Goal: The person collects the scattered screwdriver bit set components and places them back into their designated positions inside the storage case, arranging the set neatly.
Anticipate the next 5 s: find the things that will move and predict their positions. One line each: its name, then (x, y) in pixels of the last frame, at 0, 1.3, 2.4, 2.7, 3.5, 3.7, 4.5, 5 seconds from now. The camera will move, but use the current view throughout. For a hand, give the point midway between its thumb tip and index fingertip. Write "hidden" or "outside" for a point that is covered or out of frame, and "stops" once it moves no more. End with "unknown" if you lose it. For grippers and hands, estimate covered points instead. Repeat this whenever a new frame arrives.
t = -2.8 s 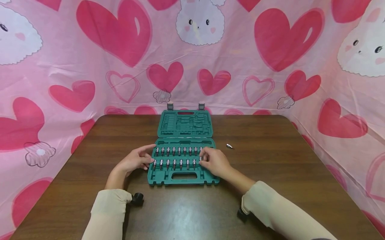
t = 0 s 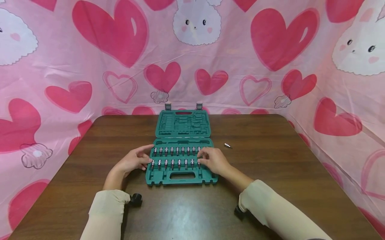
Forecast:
right hand: (198, 161) (198, 159) (213, 146) (217, 146) (225, 147) stops

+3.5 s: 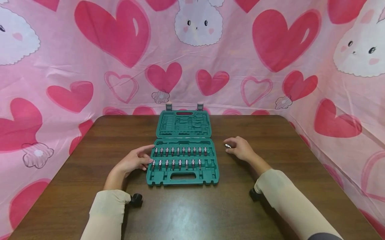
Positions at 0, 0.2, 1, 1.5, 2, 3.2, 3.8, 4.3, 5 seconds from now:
chrome screwdriver bit socket: (228, 146) (228, 146) (229, 147) (228, 147) (224, 147) (212, 154) (207, 157) (206, 158) (206, 160)
right hand: (225, 147) (225, 148) (227, 150) (227, 150) (224, 149) (210, 156) (206, 159) (205, 161) (205, 163)

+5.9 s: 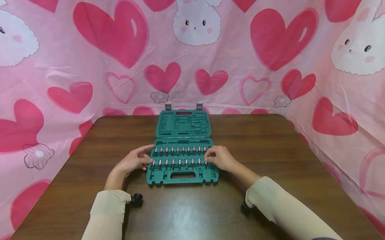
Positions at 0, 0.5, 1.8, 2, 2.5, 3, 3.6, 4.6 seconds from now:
left hand: (151, 153) (152, 153) (151, 151) (150, 150) (149, 141) (152, 135) (153, 131) (155, 133)
right hand: (205, 161) (205, 160) (207, 148) (209, 144) (209, 134) (209, 129) stops

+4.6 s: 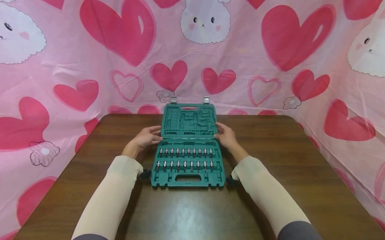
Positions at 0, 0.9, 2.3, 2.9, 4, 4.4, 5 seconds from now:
left hand: (160, 133) (160, 129) (162, 115) (163, 110) (160, 99) (161, 96) (162, 96)
right hand: (216, 128) (218, 125) (222, 118) (223, 114) (225, 108) stops

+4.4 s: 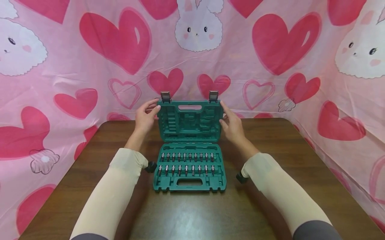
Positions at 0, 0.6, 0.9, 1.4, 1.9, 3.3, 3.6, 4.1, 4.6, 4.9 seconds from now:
left hand: (158, 102) (159, 101) (159, 102) (158, 104) (157, 105) (157, 110) (157, 111) (157, 116) (158, 121) (159, 123)
right hand: (221, 110) (221, 110) (221, 110) (222, 111) (221, 111) (219, 112) (220, 112) (220, 116) (219, 121) (219, 123)

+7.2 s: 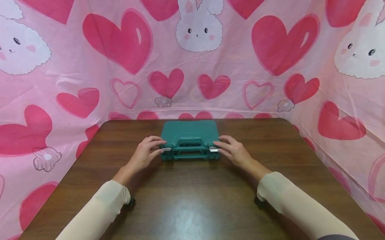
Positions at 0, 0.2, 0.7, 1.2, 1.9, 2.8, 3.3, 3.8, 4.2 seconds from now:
left hand: (164, 148) (164, 150) (165, 152) (166, 153) (165, 153) (171, 153) (173, 151) stops
right hand: (216, 148) (216, 150) (215, 152) (215, 153) (215, 153) (210, 152) (207, 151) stops

